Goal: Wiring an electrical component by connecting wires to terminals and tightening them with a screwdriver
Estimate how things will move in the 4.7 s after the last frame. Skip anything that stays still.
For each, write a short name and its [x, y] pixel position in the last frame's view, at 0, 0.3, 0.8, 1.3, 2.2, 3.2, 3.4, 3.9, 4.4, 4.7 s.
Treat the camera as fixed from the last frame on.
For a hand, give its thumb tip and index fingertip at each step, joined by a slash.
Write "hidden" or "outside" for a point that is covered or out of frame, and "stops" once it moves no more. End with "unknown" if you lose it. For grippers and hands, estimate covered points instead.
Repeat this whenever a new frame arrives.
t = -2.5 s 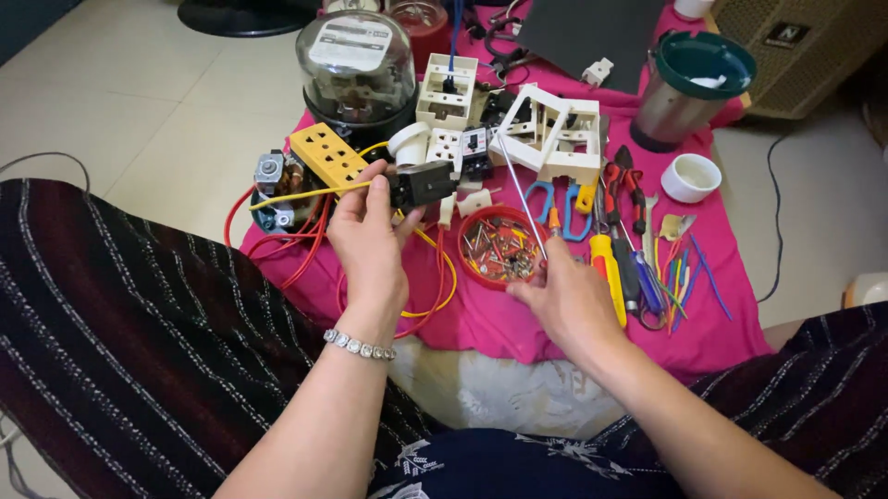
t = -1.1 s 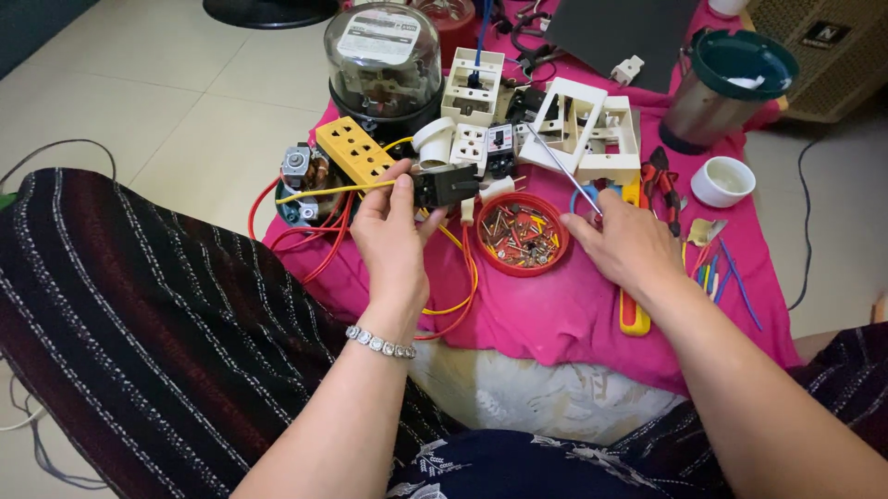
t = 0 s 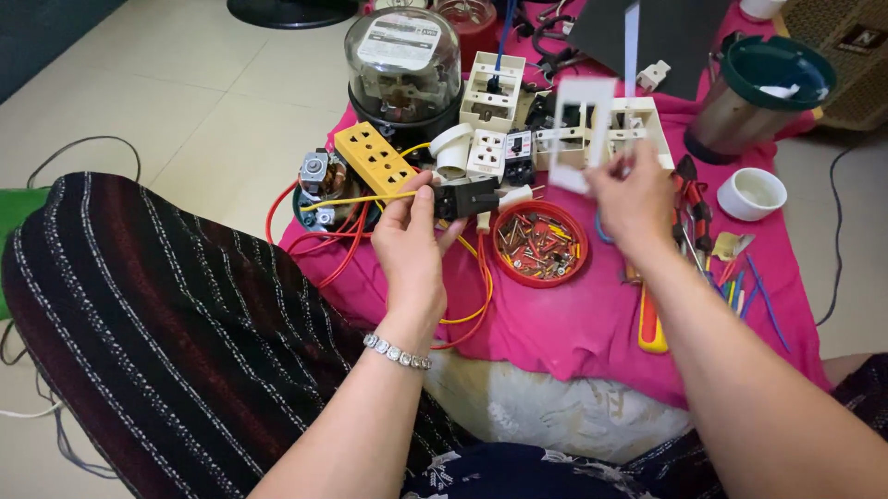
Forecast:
black circuit breaker: [466, 198] [468, 201] [470, 201] [471, 203] [476, 203] [536, 234] stops
long red-handled screwdriver: [630, 97] [695, 100] [605, 194] [613, 196] [602, 216] [654, 319] [648, 318] [638, 316] [632, 314] [636, 327]
white faceplate frame: [581, 134] [647, 97] [654, 98] stops
cream plastic outlet box: [638, 128] [638, 128] [638, 128] [660, 150] stops
red dish of screws: [538, 244] [538, 244] [538, 244] [538, 244] [573, 237] [588, 213] stops
short yellow wire: [358, 200] [362, 201] [361, 203] [364, 204] [366, 201] [532, 143] [535, 145] [541, 147] [547, 156] [549, 154]
blue-handled scissors: [602, 226] [602, 226] [602, 226] [622, 185] [628, 187] [635, 212] stops
left hand: [425, 191]/[425, 176] [426, 194]/[433, 178] [427, 194]/[429, 179] [430, 196]/[433, 180] [434, 192]/[437, 175] [537, 203]/[540, 204] [539, 204]/[541, 204] stops
right hand: [594, 171]/[617, 170] [649, 133]/[670, 133] [600, 231]/[614, 224] [595, 234]/[612, 216] [570, 287]/[591, 184] [668, 357]/[653, 320] [658, 350]/[647, 319] [642, 343]/[638, 312] [639, 337]/[627, 308] [656, 321]/[614, 306]

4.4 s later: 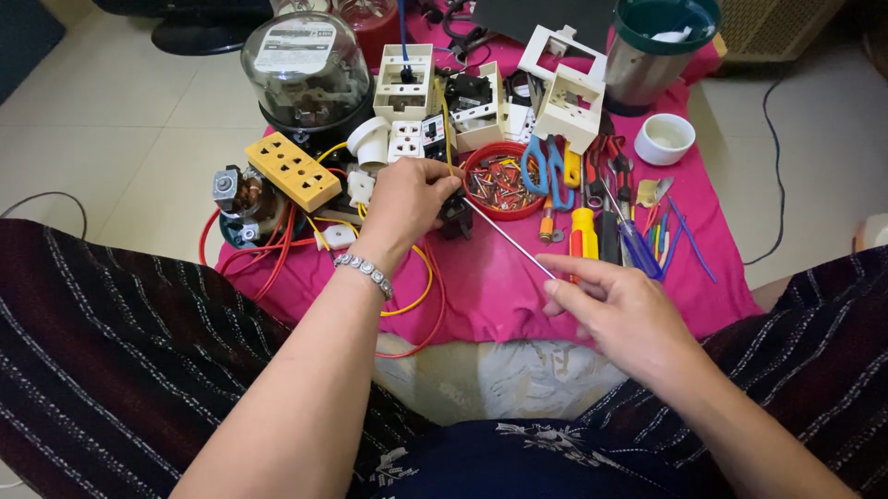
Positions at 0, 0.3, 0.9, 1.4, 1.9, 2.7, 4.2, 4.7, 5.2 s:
long red-handled screwdriver: [547, 270] [549, 281] [546, 282] [545, 284] [543, 285] [542, 286] [529, 287] stops
short yellow wire: [447, 130] [448, 129] [452, 132] [454, 134] [462, 136] [473, 137] [429, 127] [442, 127] [452, 123]
left hand: [454, 183]/[458, 181] [452, 184]/[456, 181] [454, 190]/[458, 183] [454, 190]/[456, 185] [457, 192]/[457, 184] [458, 191]/[458, 183] [456, 152]/[448, 203] [461, 168]/[451, 192] [460, 170]/[449, 186]
right hand: [552, 290]/[545, 265] [563, 272]/[530, 265] [563, 282]/[544, 288] [570, 285]/[531, 279] [557, 295]/[530, 290] [565, 287]/[539, 297] [531, 292]/[498, 298] stops

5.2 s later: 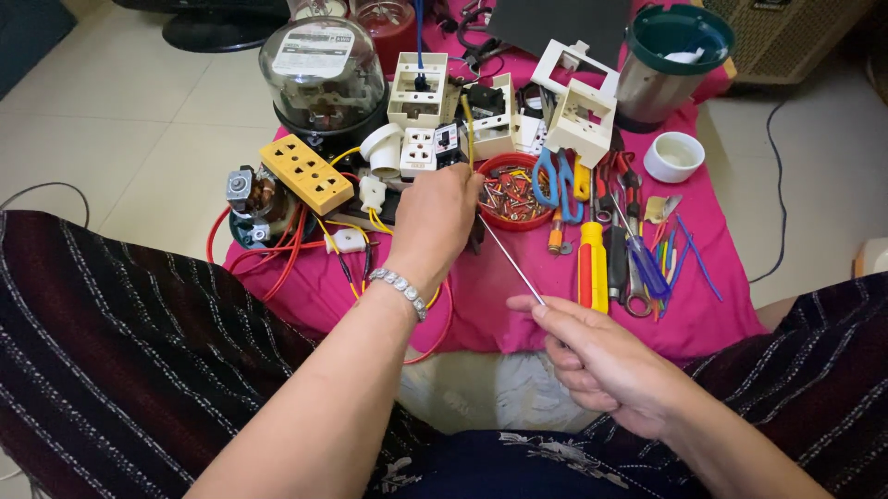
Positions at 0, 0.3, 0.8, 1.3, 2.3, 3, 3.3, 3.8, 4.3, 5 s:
black circuit breaker: [476, 231] [469, 222] [470, 222] [466, 215] [467, 212] [467, 206] [464, 204] [461, 205] [483, 225] [484, 228]
long red-handled screwdriver: [540, 299] [540, 297] [546, 297] [563, 265] [538, 294] [539, 305] [544, 295] [577, 249] [529, 242] [532, 246]
short yellow wire: [470, 132] [471, 142] [480, 144] [461, 144] [452, 130] [472, 135] [451, 150] [454, 152] [492, 158] [497, 155]
left hand: [476, 179]/[463, 194] [469, 224]/[465, 186] [465, 222]/[467, 193] [472, 223]/[461, 189] [469, 231]/[459, 192] [468, 235]/[458, 188] [462, 233]/[456, 190] [471, 230]/[452, 188] [492, 250]/[480, 204] [486, 251]/[477, 201]
right hand: [543, 306]/[510, 309] [544, 305]/[514, 307] [557, 302]/[513, 307] [578, 289]/[557, 274] [555, 307]/[533, 315] [548, 323]/[533, 306] [555, 326]/[550, 291] [581, 279]/[580, 263] [533, 268]/[542, 228] [708, 240]/[725, 251]

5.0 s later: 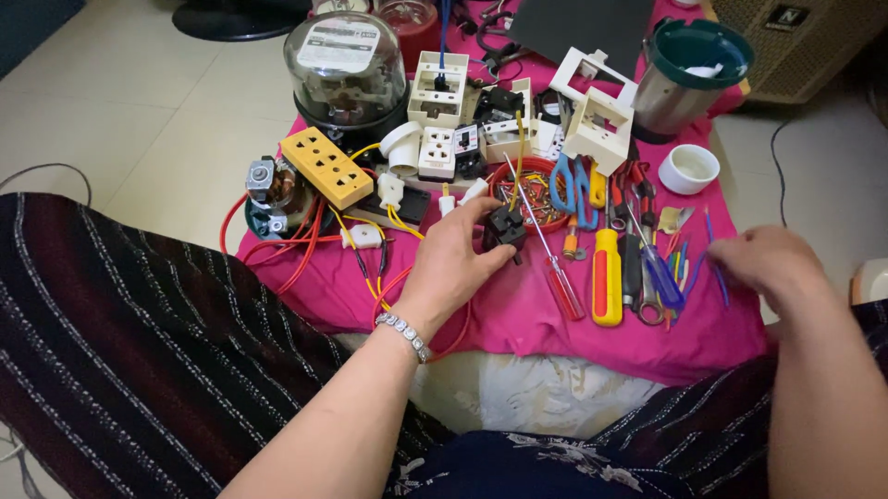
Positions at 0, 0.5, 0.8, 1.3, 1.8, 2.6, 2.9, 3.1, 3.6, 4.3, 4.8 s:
black circuit breaker: [504, 231] [504, 233] [504, 236] [508, 237] [508, 237] [504, 222] [472, 195] [473, 195] [477, 204] [473, 188] [476, 187]
long red-handled screwdriver: [547, 249] [547, 249] [547, 249] [547, 249] [547, 249] [554, 259] [593, 242] [595, 265] [581, 269] [560, 281] [564, 290]
short yellow wire: [520, 159] [523, 165] [524, 166] [526, 166] [526, 166] [533, 172] [417, 122] [421, 120] [458, 114] [475, 107] [480, 106]
short blue wire: [717, 259] [696, 254] [684, 214] hidden hidden [705, 274] stops
left hand: [504, 254]/[498, 204] [505, 257]/[496, 206] [508, 262]/[495, 204] [447, 175]/[438, 213] [425, 210]/[429, 202] [505, 253]/[499, 201] [471, 199]/[466, 190] [465, 195]/[465, 186] [481, 216]/[469, 189] [478, 217]/[468, 169] [481, 217]/[469, 167]
right hand: [718, 254]/[734, 266] [704, 223]/[688, 212] [682, 245]/[672, 237] [673, 257]/[668, 267] [667, 254]/[669, 265] [551, 283]/[556, 262] [609, 268]/[594, 235] [617, 297]/[595, 261] [592, 289]/[569, 263] [575, 294]/[542, 271] [561, 320]/[557, 275]

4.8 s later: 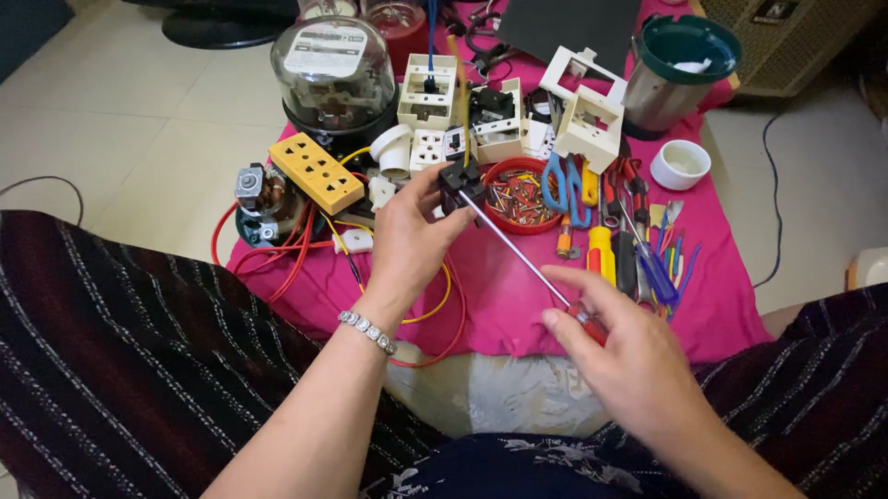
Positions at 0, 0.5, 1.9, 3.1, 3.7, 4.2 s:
black circuit breaker: [462, 187] [462, 185] [486, 205] [494, 236] stops
long red-handled screwdriver: [552, 288] [545, 290] [539, 310] [634, 236] [624, 225] [624, 225]
short yellow wire: [463, 105] [473, 107] [521, 137] [510, 167] stops
left hand: [468, 217]/[455, 167] [468, 215]/[457, 164] [489, 238]/[484, 182] [496, 260]/[489, 215] [499, 269]/[491, 210] [495, 268]/[487, 210]
right hand: [550, 319]/[545, 273] [563, 304]/[546, 291] [542, 300]/[532, 309] [629, 211]/[631, 214] [690, 262]/[702, 272] [651, 243]/[669, 265]

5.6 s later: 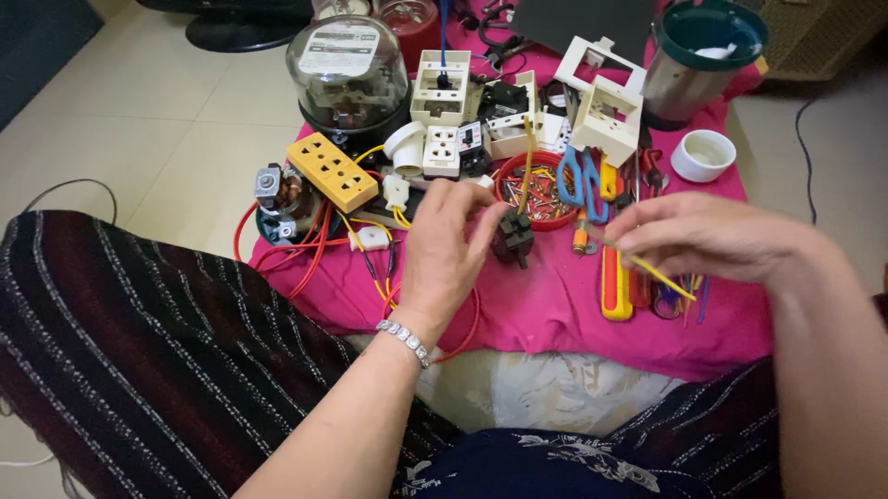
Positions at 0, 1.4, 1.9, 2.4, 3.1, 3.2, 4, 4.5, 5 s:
black circuit breaker: [513, 237] [512, 234] [513, 231] [513, 232] [513, 233] [514, 233] [510, 227] [498, 222] [498, 228]
long red-handled screwdriver: [637, 208] [637, 208] [637, 208] [637, 208] [637, 208] [637, 208] [637, 208] [637, 227] [633, 238]
short yellow wire: [529, 166] [527, 164] [526, 162] [522, 162] [521, 163] [521, 164] [523, 161] [504, 155] [509, 159]
short yellow wire: [655, 272] [489, 165] [500, 171] [499, 173] [499, 170] [504, 177] [502, 177] [478, 187] [488, 196]
left hand: [504, 210]/[490, 204] [496, 205]/[499, 201] [498, 208]/[501, 200] [497, 208]/[499, 201] [497, 214]/[500, 206] [500, 218]/[500, 208] [528, 249]/[509, 202] [498, 233]/[487, 202] [497, 237]/[493, 199]
right hand: [624, 244]/[608, 244] [530, 251]/[525, 219] [527, 253]/[527, 217] [519, 258]/[524, 222] [519, 258]/[523, 222] [521, 257]/[524, 222] [526, 255]/[524, 222] [642, 238]/[664, 238] [618, 262]/[667, 297]

